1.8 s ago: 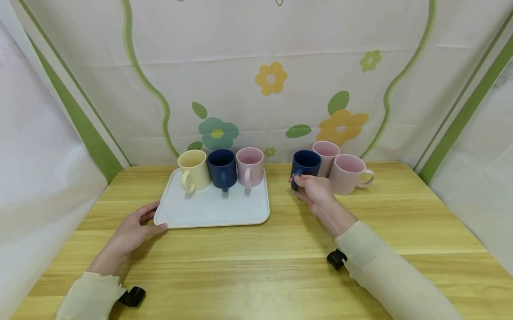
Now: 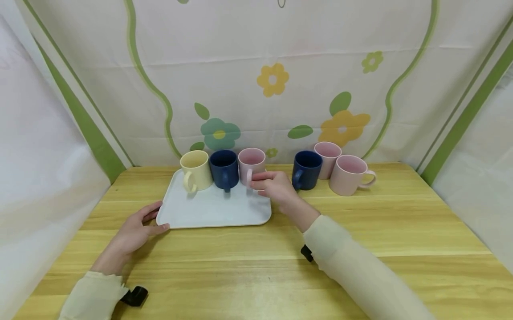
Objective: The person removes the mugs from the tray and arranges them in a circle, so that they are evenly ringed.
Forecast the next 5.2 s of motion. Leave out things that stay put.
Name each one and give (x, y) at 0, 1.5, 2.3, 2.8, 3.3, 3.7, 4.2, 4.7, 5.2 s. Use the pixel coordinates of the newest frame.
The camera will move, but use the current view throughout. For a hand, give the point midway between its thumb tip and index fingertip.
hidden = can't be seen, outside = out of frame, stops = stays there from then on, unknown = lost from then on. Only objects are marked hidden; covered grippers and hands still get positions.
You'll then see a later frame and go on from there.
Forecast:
pink mug: (252, 166) (249, 170) (267, 167) (298, 169) (327, 180) (337, 188) (344, 192) stops
right hand: (250, 181) (255, 177) (280, 178) (316, 185) (348, 196) (359, 201) (365, 204) stops

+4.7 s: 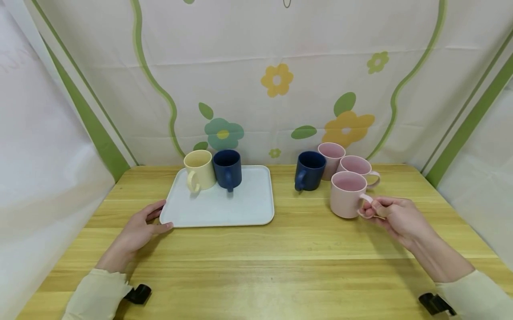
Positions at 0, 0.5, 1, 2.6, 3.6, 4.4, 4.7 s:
pink mug: (348, 195) (349, 193) (353, 193) (359, 195) stops
right hand: (368, 205) (370, 203) (377, 202) (395, 188) (317, 159) (258, 171) (245, 175)

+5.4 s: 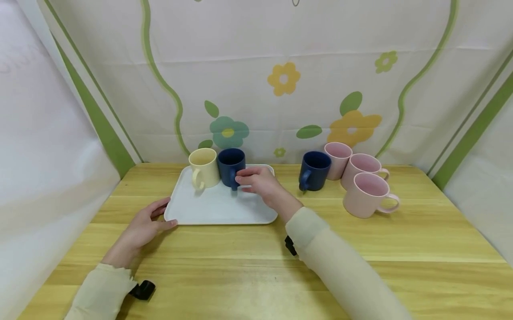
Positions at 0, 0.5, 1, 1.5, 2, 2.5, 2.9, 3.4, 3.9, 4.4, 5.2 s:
dark blue mug: (232, 167) (232, 167) (233, 169) (238, 174) (251, 177) (269, 183) (287, 188) (302, 197) (315, 197) (320, 194) (322, 192)
right hand: (235, 177) (228, 180) (232, 182) (244, 181) (262, 186) (283, 194) (303, 202) (320, 211) (329, 212) (330, 208) (322, 205)

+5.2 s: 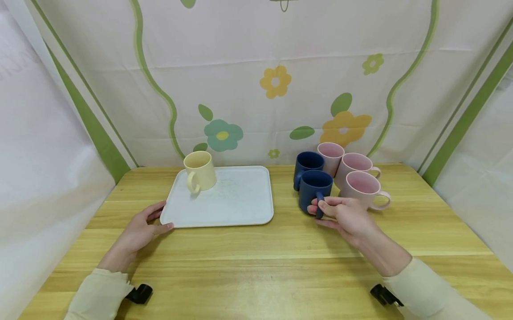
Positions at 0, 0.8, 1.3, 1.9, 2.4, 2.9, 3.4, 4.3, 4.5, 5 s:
right hand: (316, 204) (305, 204) (301, 200) (301, 198) (296, 193) (253, 187) (223, 179) (200, 180) (195, 182) (186, 186)

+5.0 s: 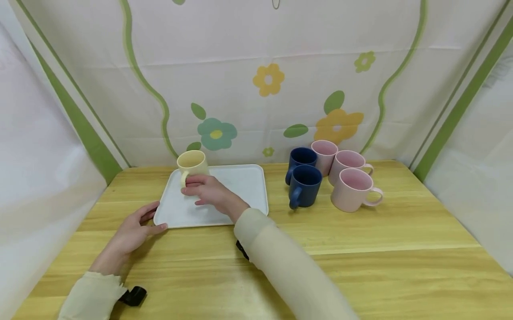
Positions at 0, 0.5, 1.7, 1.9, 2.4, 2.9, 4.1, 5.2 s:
pale yellow mug: (192, 168) (193, 169) (211, 173) (218, 173) (228, 175) (248, 180) (297, 195) (329, 204)
right hand: (179, 186) (182, 187) (218, 180) (226, 180) (239, 184) (264, 192) (321, 214) (350, 222)

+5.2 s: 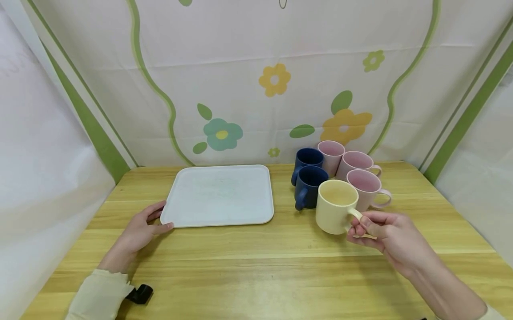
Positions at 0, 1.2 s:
right hand: (358, 225) (348, 231)

